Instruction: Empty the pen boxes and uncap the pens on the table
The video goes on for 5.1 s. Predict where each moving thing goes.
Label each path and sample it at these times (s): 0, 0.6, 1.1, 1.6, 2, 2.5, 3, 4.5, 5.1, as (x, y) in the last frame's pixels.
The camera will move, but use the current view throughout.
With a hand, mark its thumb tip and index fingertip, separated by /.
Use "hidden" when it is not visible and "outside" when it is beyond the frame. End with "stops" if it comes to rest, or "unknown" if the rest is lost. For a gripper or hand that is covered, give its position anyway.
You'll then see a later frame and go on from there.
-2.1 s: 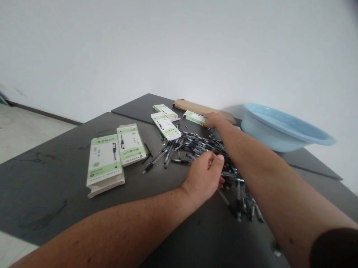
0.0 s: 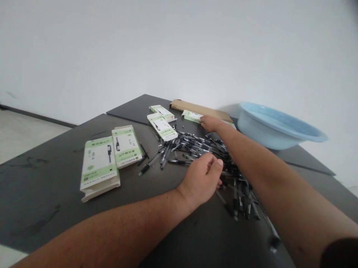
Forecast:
green and white pen box: (163, 127) (163, 127) (163, 127) (163, 127) (163, 127) (166, 128) (164, 125) (163, 111) (247, 160)
green and white pen box: (193, 117) (194, 117) (203, 120) stops
left hand: (222, 160)/(218, 171) (220, 159)/(218, 170) (221, 163)/(218, 170) (219, 172)/(218, 174) (192, 146)/(194, 144) (171, 134)/(170, 124) (169, 139)/(168, 128) (156, 113)/(160, 109) (217, 153)/(215, 145)

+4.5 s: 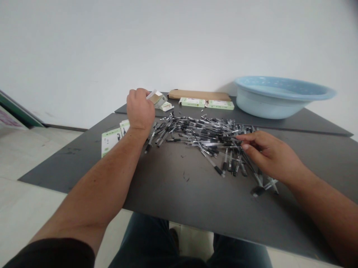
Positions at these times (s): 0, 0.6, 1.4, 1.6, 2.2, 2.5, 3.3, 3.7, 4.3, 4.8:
green and white pen box: (153, 99) (227, 126) (229, 126) (224, 126) (210, 129) (214, 135) (216, 134) (212, 136) (202, 132) (203, 133)
left hand: (146, 101)/(150, 97) (200, 125)/(198, 119) (196, 116)/(194, 123) (192, 113)/(192, 120) (219, 158)/(221, 121) (228, 163)/(228, 149) (220, 133)/(217, 128) (221, 132)/(228, 132) (199, 110)/(211, 124) (197, 110)/(212, 125)
right hand: (244, 145)/(236, 139) (248, 138)/(259, 114) (252, 130)/(254, 127) (251, 131)/(258, 133) (242, 140)/(244, 145) (231, 152)/(225, 152) (234, 154)/(229, 131) (231, 154)/(220, 140) (233, 155)/(227, 147) (229, 175)/(216, 156)

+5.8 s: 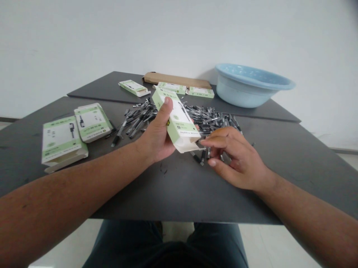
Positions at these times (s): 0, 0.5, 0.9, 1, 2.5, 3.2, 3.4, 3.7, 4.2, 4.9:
green and white pen box: (177, 119) (177, 121) (178, 120) (178, 121) (179, 120) (178, 120) (178, 120) (179, 121) (179, 122) (183, 124)
left hand: (173, 93)/(187, 111) (177, 98)/(188, 112) (179, 99)/(190, 108) (178, 98)/(189, 108) (180, 100)/(189, 108) (178, 100)/(188, 108) (179, 99)/(189, 109) (181, 100)/(189, 108) (184, 103)/(189, 110) (193, 109)/(198, 115)
right hand: (209, 163)/(200, 145) (199, 180)/(186, 148) (199, 181)/(186, 148) (199, 180)/(188, 149) (202, 153)/(198, 145) (203, 153)/(197, 148) (203, 153)/(198, 149) (203, 153)/(197, 150) (203, 155)/(199, 152) (197, 159)/(198, 151)

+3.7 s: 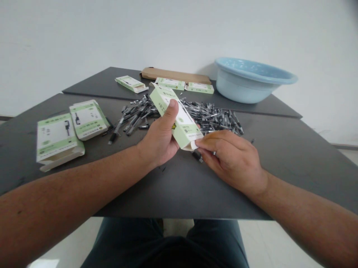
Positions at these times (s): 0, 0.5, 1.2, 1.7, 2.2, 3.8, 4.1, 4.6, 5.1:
green and white pen box: (177, 117) (177, 118) (181, 121) (185, 121) (184, 118) (200, 134) (217, 125) (185, 80) (141, 63)
left hand: (179, 95)/(187, 104) (182, 98)/(188, 106) (192, 104)/(197, 111) (181, 101)/(200, 114) (178, 100)/(201, 115) (200, 134)/(209, 125) (204, 138)/(207, 125) (204, 166)/(200, 166) (204, 170)/(212, 164)
right hand: (202, 150)/(196, 147) (202, 152)/(198, 149) (196, 156)/(197, 148) (201, 154)/(198, 140) (200, 155)/(198, 141) (194, 161)/(210, 111) (211, 143)/(219, 105) (184, 92)/(180, 66) (148, 79)/(145, 59)

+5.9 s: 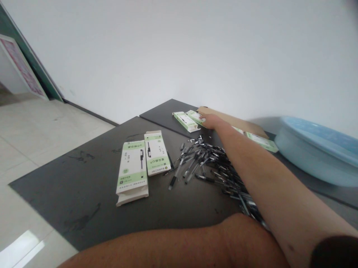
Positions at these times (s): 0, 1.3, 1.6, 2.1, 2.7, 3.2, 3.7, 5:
green and white pen box: (186, 121) (193, 127) (192, 127) (196, 121) (278, 145) (243, 155) (188, 91) (216, 116)
left hand: outside (280, 257)/(269, 250) (271, 246)/(262, 241) (269, 238)/(260, 236) (263, 213)/(257, 214) (252, 153)/(243, 147) (184, 87)/(193, 79) (217, 110)/(224, 109)

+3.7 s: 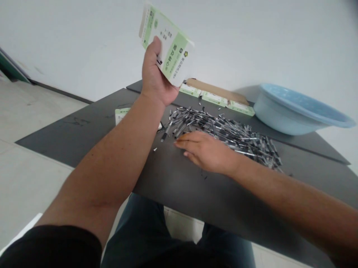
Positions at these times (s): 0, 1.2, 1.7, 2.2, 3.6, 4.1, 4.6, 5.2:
green and white pen box: (167, 46) (194, 70) (244, 97) (248, 127) (252, 127) (260, 132) (256, 139) (262, 129)
left hand: (161, 38)/(171, 34) (193, 64)/(201, 66) (243, 96)/(237, 94) (252, 132)/(242, 125) (243, 138)/(240, 118) (236, 131)/(231, 108) unknown
right hand: (185, 151)/(174, 145) (204, 133)/(202, 134) unknown

